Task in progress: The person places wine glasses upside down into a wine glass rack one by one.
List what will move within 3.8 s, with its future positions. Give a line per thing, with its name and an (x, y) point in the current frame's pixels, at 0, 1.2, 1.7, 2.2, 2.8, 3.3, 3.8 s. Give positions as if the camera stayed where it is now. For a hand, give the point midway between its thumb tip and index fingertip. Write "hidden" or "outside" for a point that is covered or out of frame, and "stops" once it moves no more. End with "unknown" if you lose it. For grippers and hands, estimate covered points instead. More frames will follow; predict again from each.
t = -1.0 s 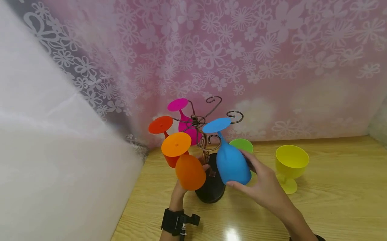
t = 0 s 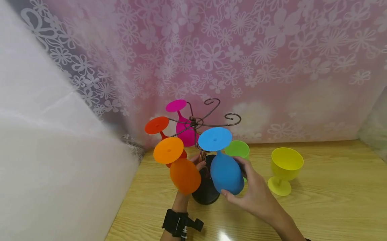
blue plastic wine glass: (226, 169) (188, 174) stops
yellow plastic wine glass: (285, 169) (285, 169) (283, 167) (283, 180) (256, 177) (240, 174) (240, 175)
right hand: (229, 174) (287, 152) (288, 158) (284, 168) (264, 177) (251, 178) (248, 179)

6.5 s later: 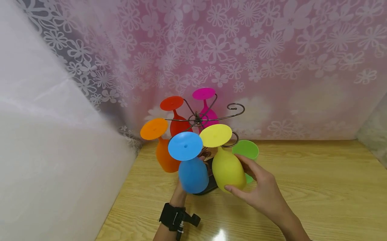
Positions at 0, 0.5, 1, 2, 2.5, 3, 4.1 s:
yellow plastic wine glass: (227, 165) (235, 162) (229, 164) (204, 182) stops
green plastic wine glass: (247, 153) (247, 153) (247, 153) (249, 163) (266, 163) (248, 168) (247, 181)
metal wine glass rack with black base: hidden (205, 149) (204, 149) (201, 140) (200, 137) stops
right hand: (233, 170) (241, 169) (238, 166) (251, 158) (269, 157) (257, 169) (253, 183)

